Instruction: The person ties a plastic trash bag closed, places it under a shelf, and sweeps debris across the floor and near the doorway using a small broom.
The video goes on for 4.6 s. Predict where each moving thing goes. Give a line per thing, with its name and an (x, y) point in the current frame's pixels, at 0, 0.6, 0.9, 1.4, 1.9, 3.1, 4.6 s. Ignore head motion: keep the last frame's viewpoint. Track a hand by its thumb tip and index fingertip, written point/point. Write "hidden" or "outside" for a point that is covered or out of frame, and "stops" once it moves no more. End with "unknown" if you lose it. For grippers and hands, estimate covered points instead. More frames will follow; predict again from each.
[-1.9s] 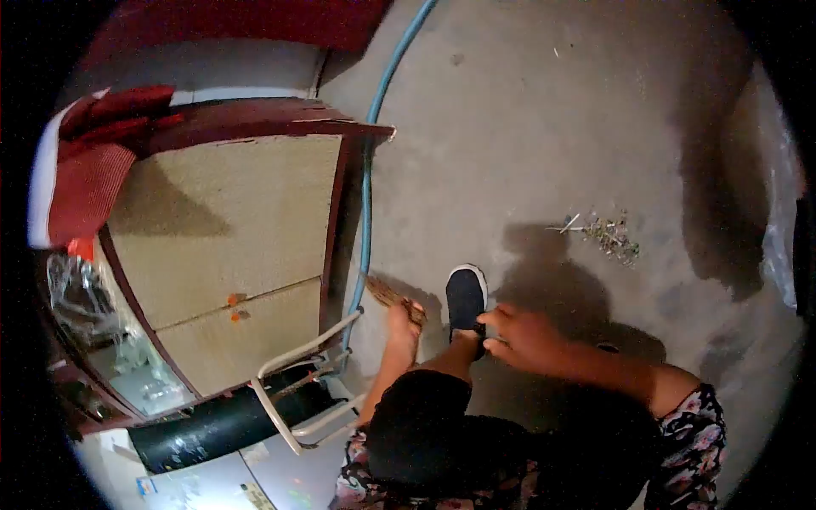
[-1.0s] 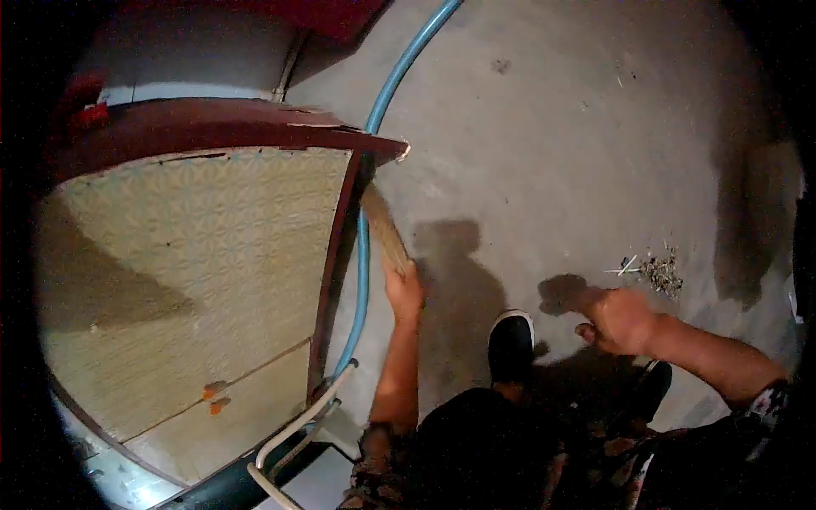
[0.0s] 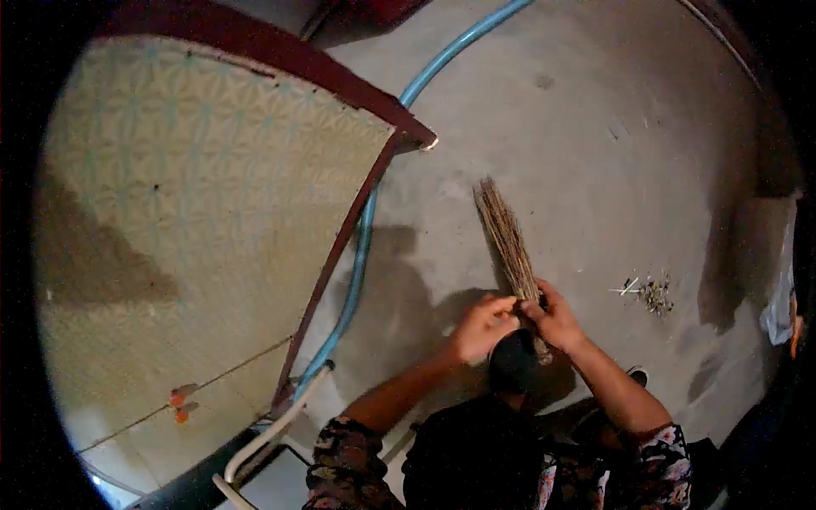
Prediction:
small straw hand broom: (513, 259) (494, 246) (487, 238) (509, 243) (531, 243) (670, 338) (674, 357)
left hand: (513, 322)/(514, 301) (435, 149)/(418, 149) (429, 144)/(416, 149) (428, 200)/(427, 203) (469, 205)/(474, 175) (663, 137)/(658, 141) unknown
right hand: (524, 304)/(527, 283) (526, 300)/(530, 271) (520, 293)/(523, 265) (538, 295)/(540, 267) (567, 293)/(571, 259) (664, 396)/(676, 377) (665, 400)/(681, 379)

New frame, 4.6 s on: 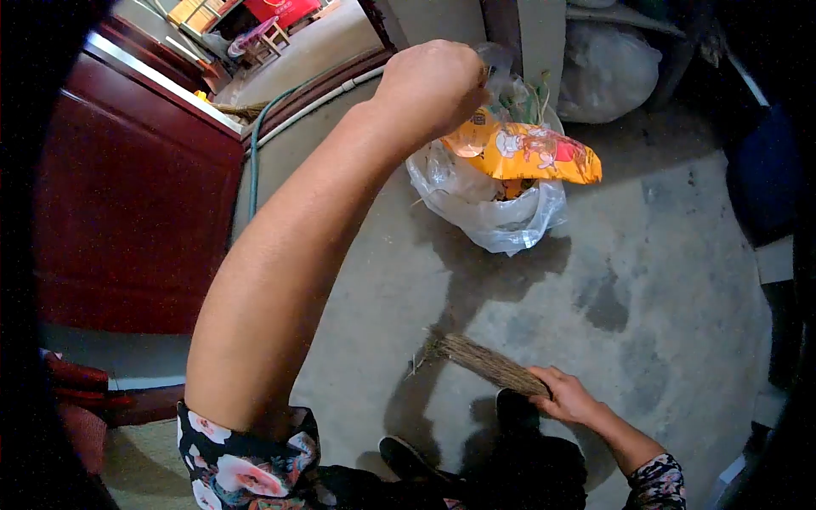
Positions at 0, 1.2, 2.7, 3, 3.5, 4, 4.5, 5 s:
small straw hand broom: (491, 365) (589, 192) (619, 108) (630, 117) (627, 119) (623, 120) (630, 119) (645, 107)
translucent plastic trash bag: (485, 185) (478, 173) (486, 198) (502, 198) (491, 195) (491, 192) (505, 194) (497, 191)
orange snack packet: (523, 150) (523, 150) (507, 198) (481, 208) (515, 187) (478, 195) stops
clear plastic wrapper: (497, 70) (497, 70) (500, 145) (480, 124) (469, 173) (485, 179) (464, 162) (475, 169)
left hand: (471, 98)/(470, 84) (394, 148)/(392, 156) (507, 222)/(495, 220) (480, 172)/(464, 148) (512, 222)/(512, 216) (483, 175)/(490, 166) (419, 138)/(421, 134) (375, 101)/(383, 89)
right hand: (534, 400)/(531, 369) (539, 231)/(543, 209) (582, 144)/(575, 116) (589, 155)/(586, 124) (590, 155)/(581, 122) (587, 147)/(577, 122) (597, 155)/(585, 127) (606, 134)/(599, 105)

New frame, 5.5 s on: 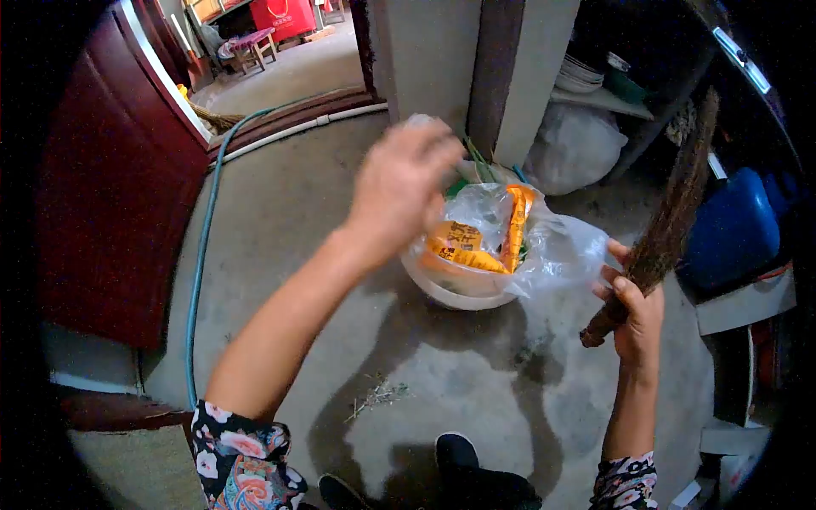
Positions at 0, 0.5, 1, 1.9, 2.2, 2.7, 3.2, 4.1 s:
small straw hand broom: (663, 236) (436, 357) (360, 477) (256, 469) (266, 432) (272, 398) (243, 370) (214, 351)
blue hose: (192, 293) (192, 293) (192, 293) (192, 293) (192, 293) (192, 293) (192, 293) (182, 330)
translucent plastic trash bag: (497, 242) (476, 239) stops
left hand: (434, 197)/(452, 155) (340, 342)/(342, 312) (280, 468)/(271, 457) (280, 490)/(265, 483) (279, 462)/(262, 448) (280, 426)/(264, 412) (252, 377)/(245, 371) (186, 374)/(182, 369)
right hand: (621, 279)/(622, 250) (477, 422)/(482, 381) (392, 480)/(373, 466) (328, 495)/(318, 480) (318, 490)/(311, 473) (314, 482)/(311, 467) (277, 425)/(282, 403) (234, 356)/(233, 345)

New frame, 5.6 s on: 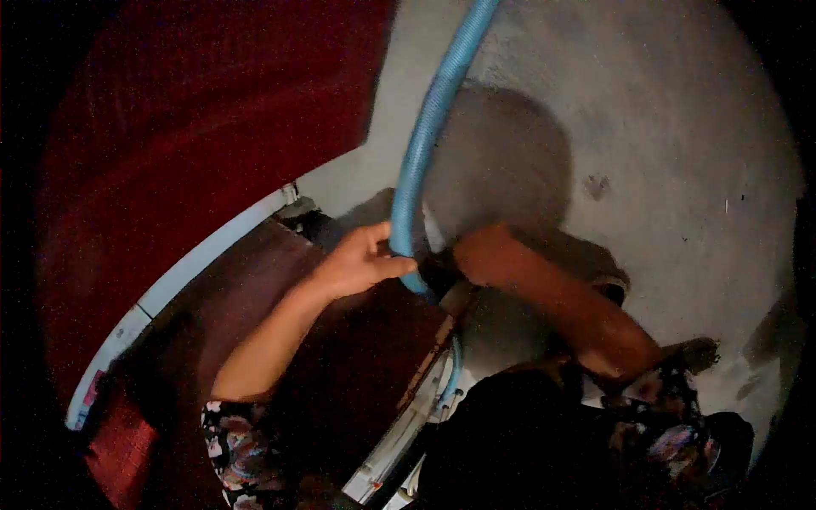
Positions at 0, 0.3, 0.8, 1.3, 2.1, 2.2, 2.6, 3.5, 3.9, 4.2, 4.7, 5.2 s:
small straw hand broom: hidden (508, 214) (569, 187) (631, 161) (626, 239) (529, 226) (684, 246) (643, 153) (649, 175) (637, 151) (542, 180) (542, 194)
blue hose: (418, 159) (428, 153) (473, 99) (445, 106) (400, 69) (405, 66) (407, 70) (416, 82) (419, 125) stops
dark red door: (198, 127) (198, 127) (198, 127) (198, 127) (198, 127) (198, 127) (198, 127) (198, 127) (52, 187) (71, 153) (97, 137) (131, 154)
left hand: (412, 266)/(415, 250) (425, 266)/(429, 248) (413, 293)/(419, 281) (416, 252)/(408, 251) (401, 133)/(377, 116) (395, 130)/(379, 116) (400, 139)/(381, 135) (410, 174)/(380, 140) (314, 209)/(319, 209) (243, 213)/(258, 218) (199, 171)/(195, 169) (195, 162)/(189, 161)
right hand: (473, 264)/(472, 262) (544, 265)/(544, 241) (428, 256)/(428, 244) (601, 241)/(602, 226) (592, 336)/(605, 315) (545, 321)/(558, 300) (650, 337)/(659, 315) (690, 269)/(683, 244) (689, 271)/(684, 243) (703, 274)/(703, 241) (642, 296)/(640, 259) (637, 305)/(639, 271)

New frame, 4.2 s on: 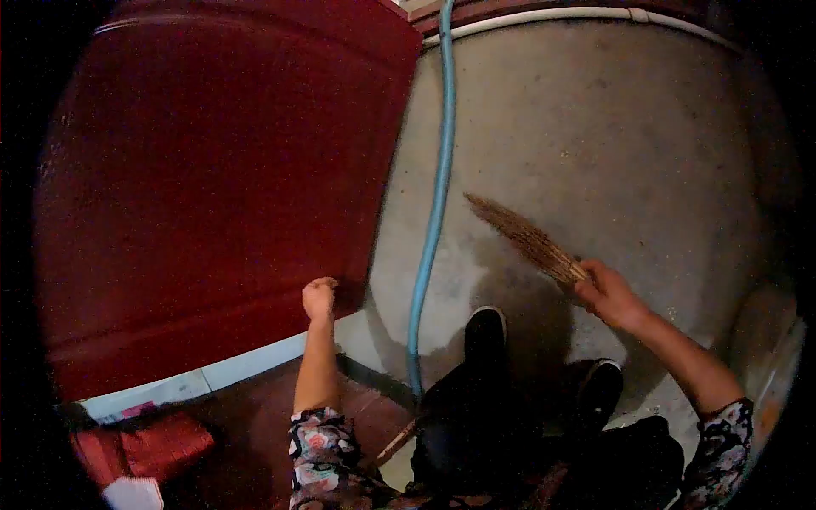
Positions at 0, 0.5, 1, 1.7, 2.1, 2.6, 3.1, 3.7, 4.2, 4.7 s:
small straw hand broom: (533, 244) (493, 263) (496, 272) (434, 237) (357, 323) (350, 361) (368, 346) (413, 329) (420, 349) (414, 351)
dark red door: (223, 178) (231, 180) (246, 208) (268, 315) stops
left hand: (328, 279)/(335, 285) (296, 244)/(291, 243) (289, 238)/(281, 236) (394, 283)/(402, 279) (375, 322)/(385, 319) (362, 360)/(353, 367) (362, 368)/(363, 373) (408, 348)/(401, 338) (411, 403)/(391, 395) (378, 374)/(352, 368)
right hand: (581, 288)/(582, 276) (540, 299)/(539, 287) (540, 305)/(544, 295) (471, 284)/(486, 270) (392, 341)/(389, 323) (376, 367)/(377, 358) (396, 354)/(394, 346) (450, 341)/(448, 337) (463, 356)/(458, 352) (451, 364)/(451, 361)

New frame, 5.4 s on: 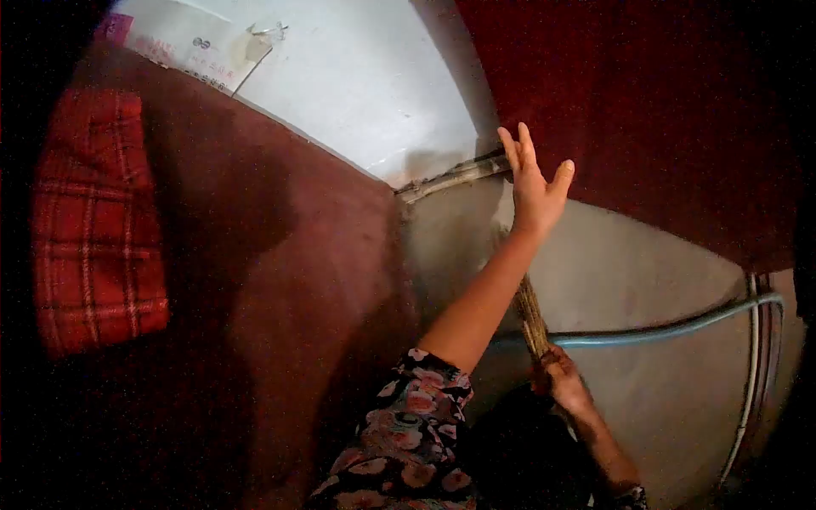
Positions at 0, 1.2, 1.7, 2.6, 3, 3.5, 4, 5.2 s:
small straw hand broom: (528, 306) (480, 211) (456, 270) (528, 229) (520, 275) (615, 231) (600, 280) (703, 298)
dark red door: (631, 121) (617, 76) (637, 137) (597, 99) (628, 102) (648, 103) (642, 98) (685, 117)
left hand: (568, 162)/(515, 122) (562, 115)/(525, 96) (506, 66)/(531, 92) (488, 86)/(504, 99) (511, 108)/(516, 108) (535, 133)/(514, 121) (565, 152)/(553, 176) (591, 162)/(564, 162)
right hand: (547, 360)/(545, 350) (496, 259)/(482, 262) (461, 301)/(455, 306) (522, 266)/(518, 268) (515, 319)/(517, 315) (609, 257)/(606, 257) (582, 318)/(576, 316) (682, 314)/(675, 314)

